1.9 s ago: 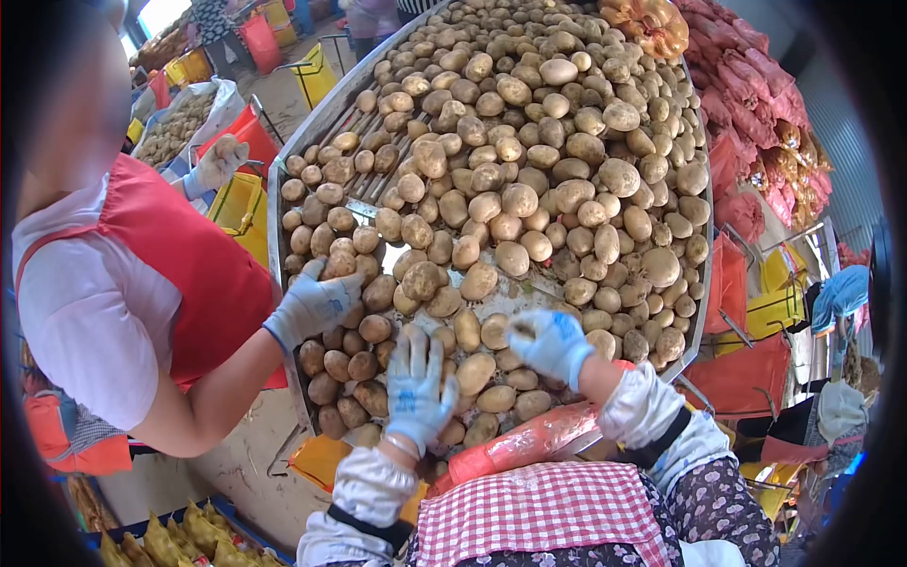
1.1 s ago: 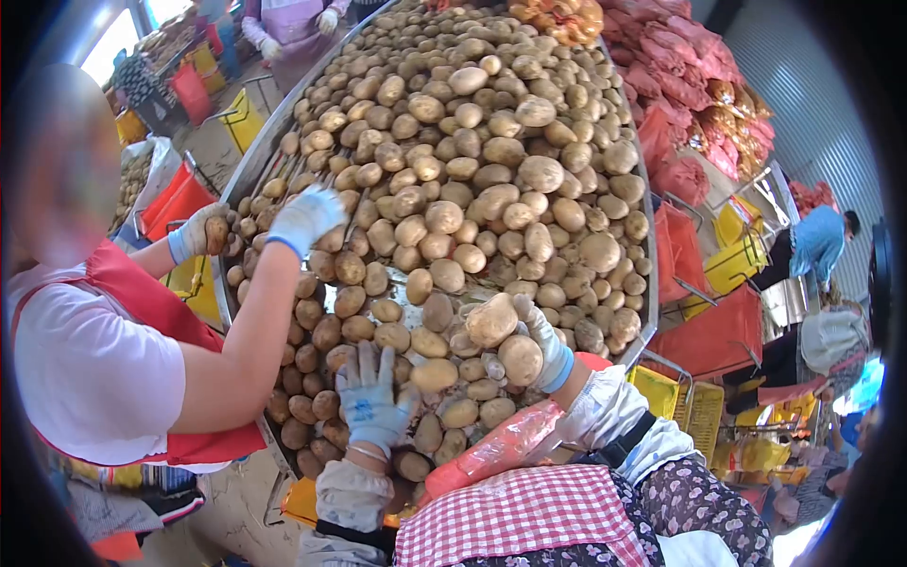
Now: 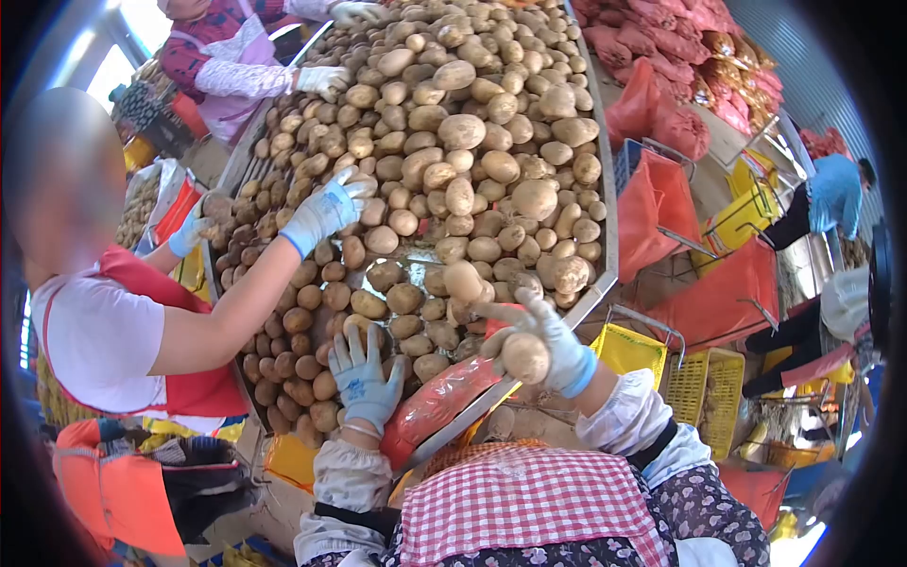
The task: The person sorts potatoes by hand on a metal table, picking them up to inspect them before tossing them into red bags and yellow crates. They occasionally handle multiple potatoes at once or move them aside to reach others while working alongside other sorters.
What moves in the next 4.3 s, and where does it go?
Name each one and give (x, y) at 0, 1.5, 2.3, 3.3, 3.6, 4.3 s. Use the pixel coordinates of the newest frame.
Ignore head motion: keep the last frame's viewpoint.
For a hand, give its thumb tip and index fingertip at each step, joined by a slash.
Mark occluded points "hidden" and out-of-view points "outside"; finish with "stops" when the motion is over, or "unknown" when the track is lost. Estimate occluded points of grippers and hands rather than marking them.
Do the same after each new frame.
pair of large potatoes: (510, 340) (558, 349) hidden hidden hidden hidden
large smooth oval potato: hidden hidden hidden (366, 356) (362, 346) (387, 352)
left hand: (393, 358)/(369, 327) (371, 370)/(347, 340) (357, 387)/(354, 363) (372, 392)/(339, 358) (368, 381)/(338, 348) (347, 350)/(329, 323)
right hand: (534, 290)/(480, 316) (573, 347)/(546, 348) (468, 285)/(470, 282) (373, 364)/(359, 338) (368, 363)/(358, 337) (395, 316)/(370, 350)

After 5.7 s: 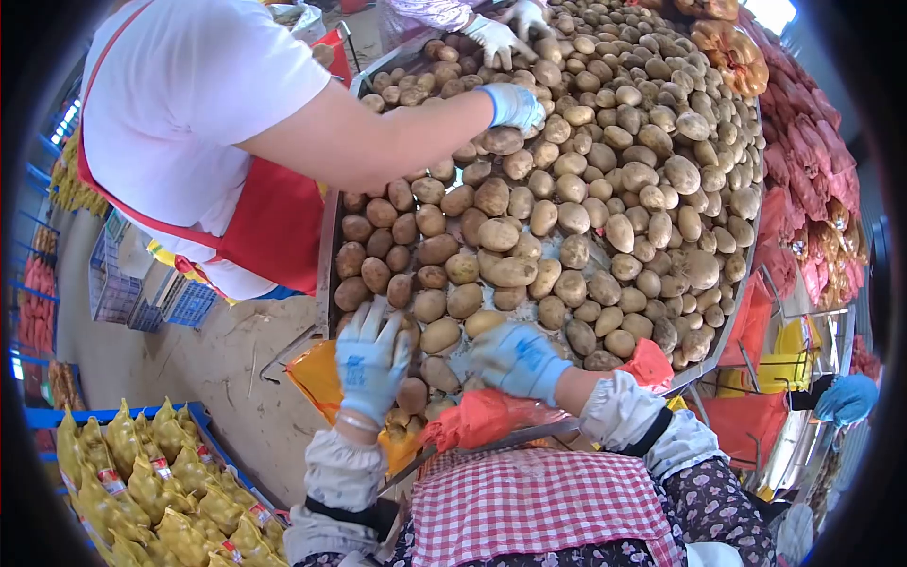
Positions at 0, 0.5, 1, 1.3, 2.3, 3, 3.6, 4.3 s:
handful of brown potatoes: hidden hidden (552, 337) (551, 348) (563, 303) (597, 297) (596, 292) (602, 301)
left hand: (410, 347)/(400, 323) (447, 291)/(426, 273) (409, 266)/(389, 246) (452, 281)/(438, 255) (500, 284)/(494, 245) (534, 235)/(520, 215) (506, 207)/(492, 177) (538, 233)/(556, 241)
right hand: (484, 376)/(483, 363) (523, 321)/(514, 308) (546, 317)/(524, 307) (546, 298)/(509, 298) (598, 268)/(545, 268) (620, 268)/(582, 264) (612, 267)/(573, 267) (636, 278)/(610, 268)

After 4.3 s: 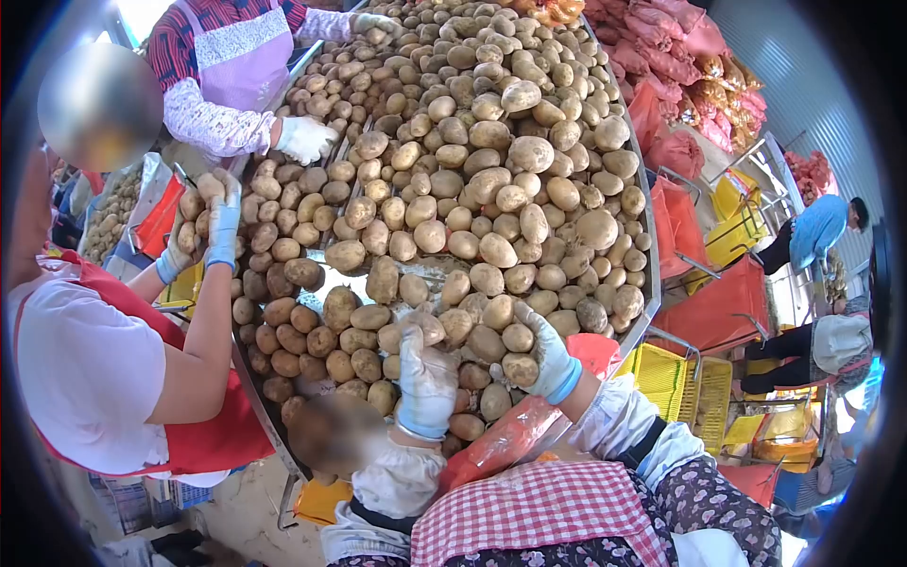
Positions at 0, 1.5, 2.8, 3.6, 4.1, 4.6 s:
handful of tan potatoes: hidden hidden hidden (501, 373) (522, 393) (486, 394)
left hand: (403, 330)/(425, 322) (507, 341)/(483, 307) (451, 395)/(432, 379) (400, 461)/(384, 432) (402, 431)/(379, 396) (451, 483)/(445, 461)
right hand: (522, 304)/(495, 304) (695, 302)/(681, 298) (509, 340)/(508, 327) (498, 368)/(483, 361) (513, 380)/(486, 370) (476, 413)/(478, 389)

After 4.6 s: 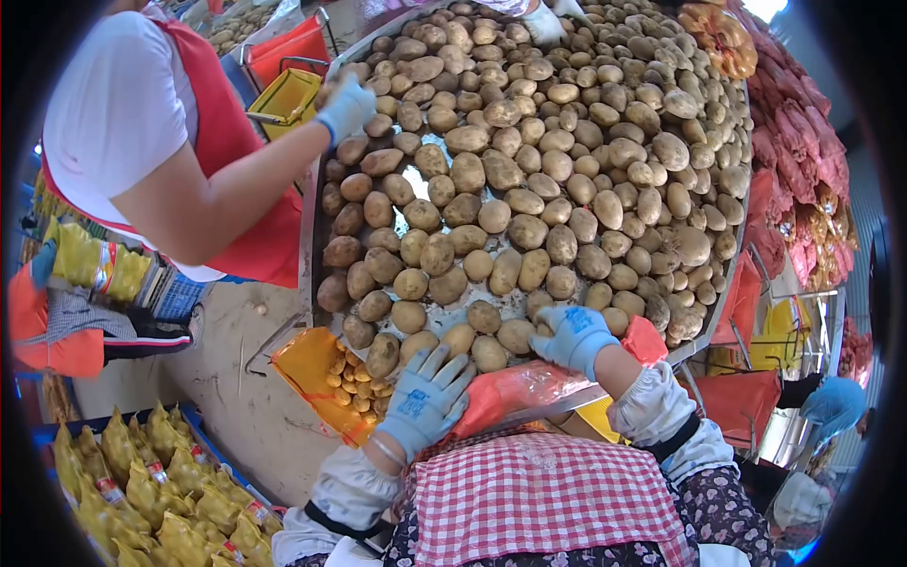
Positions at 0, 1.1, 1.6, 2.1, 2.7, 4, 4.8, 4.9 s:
handful of tan potatoes: (544, 326) (543, 305) (573, 306) (604, 308) (669, 328) hidden hidden hidden
large tan oval potato: hidden hidden hidden hidden hidden hidden (684, 295) (670, 282)
left hand: (464, 397)/(471, 371) (481, 285)/(477, 244) (494, 312)/(481, 282) (470, 253)/(507, 260) (528, 281)/(531, 238) (531, 300)/(542, 258) (605, 392)/(622, 363) (604, 392)/(621, 363)
right hand: (527, 338)/(537, 319) (555, 306)/(559, 288) (599, 292)/(602, 290) (599, 296)/(584, 299) (689, 323)/(674, 305) (659, 308)/(663, 281) (671, 307)/(696, 283) (655, 293)/(677, 267)

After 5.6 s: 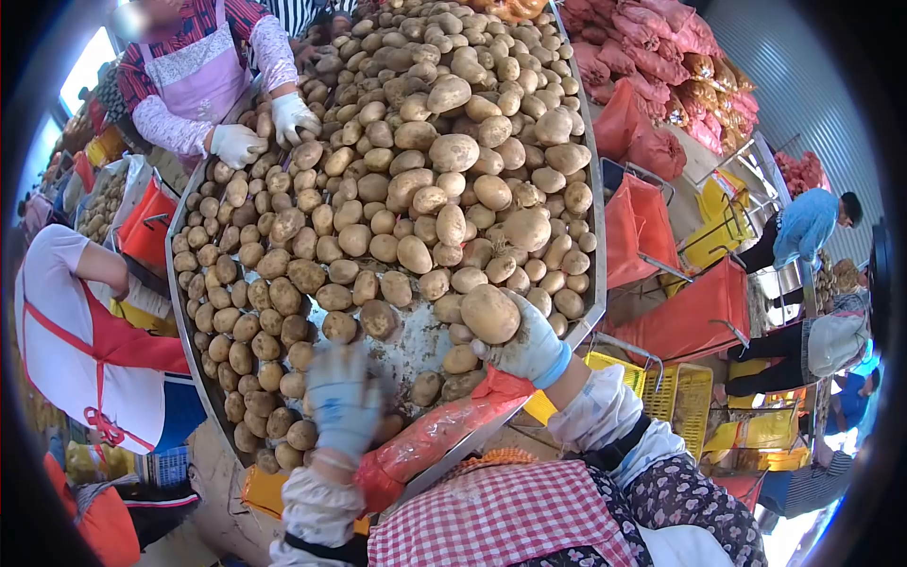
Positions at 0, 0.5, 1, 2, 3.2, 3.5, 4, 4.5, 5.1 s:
large tan oval potato: (489, 313) (581, 327) (615, 344) hidden hidden hidden hidden hidden hidden
large round sprouted potato: (526, 230) (526, 230) (526, 230) (523, 226) (576, 298) (567, 296) (685, 193) hidden hidden
left hand: (384, 389)/(367, 349) (433, 358)/(421, 331) (486, 308)/(492, 277) (381, 383)/(367, 349) (400, 362)/(376, 322) (387, 341)/(372, 304) (379, 342)/(365, 303) (400, 373)/(384, 331) (320, 411)/(285, 380)
right hand: (512, 285)/(472, 289) (606, 303)/(576, 293) (639, 334)/(606, 327) (527, 248)/(529, 204) (608, 287)/(558, 286) (601, 288)/(556, 283) (700, 206)/(670, 197) (499, 275)/(502, 242) (421, 269)/(427, 231)

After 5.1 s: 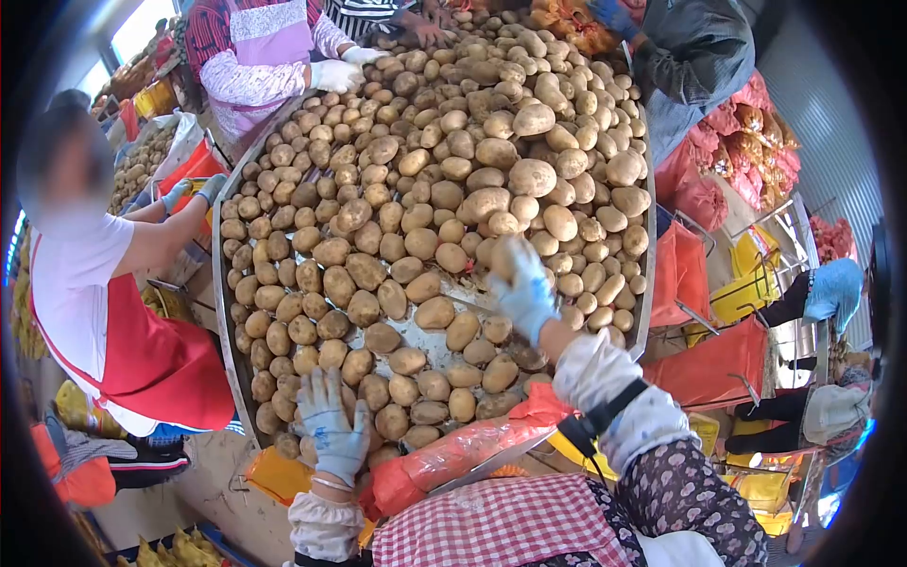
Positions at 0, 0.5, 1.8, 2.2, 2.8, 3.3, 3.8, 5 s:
handful of pale potatoes: hidden hidden hidden (447, 296) (604, 331) (679, 363) hidden hidden
left hand: (362, 407)/(331, 370) (439, 283)/(436, 257) (359, 302)/(353, 295) (399, 275)/(414, 260) (412, 358)/(396, 311) (407, 393)/(391, 354) (379, 410)/(353, 376) (399, 407)/(384, 375)
right hand: (489, 285)/(501, 249) (505, 287)/(524, 264) (444, 246)/(449, 230) (464, 253)/(438, 265) (635, 307)/(601, 301) (699, 346)/(690, 352) (680, 281)/(673, 274) (467, 309)/(430, 328)

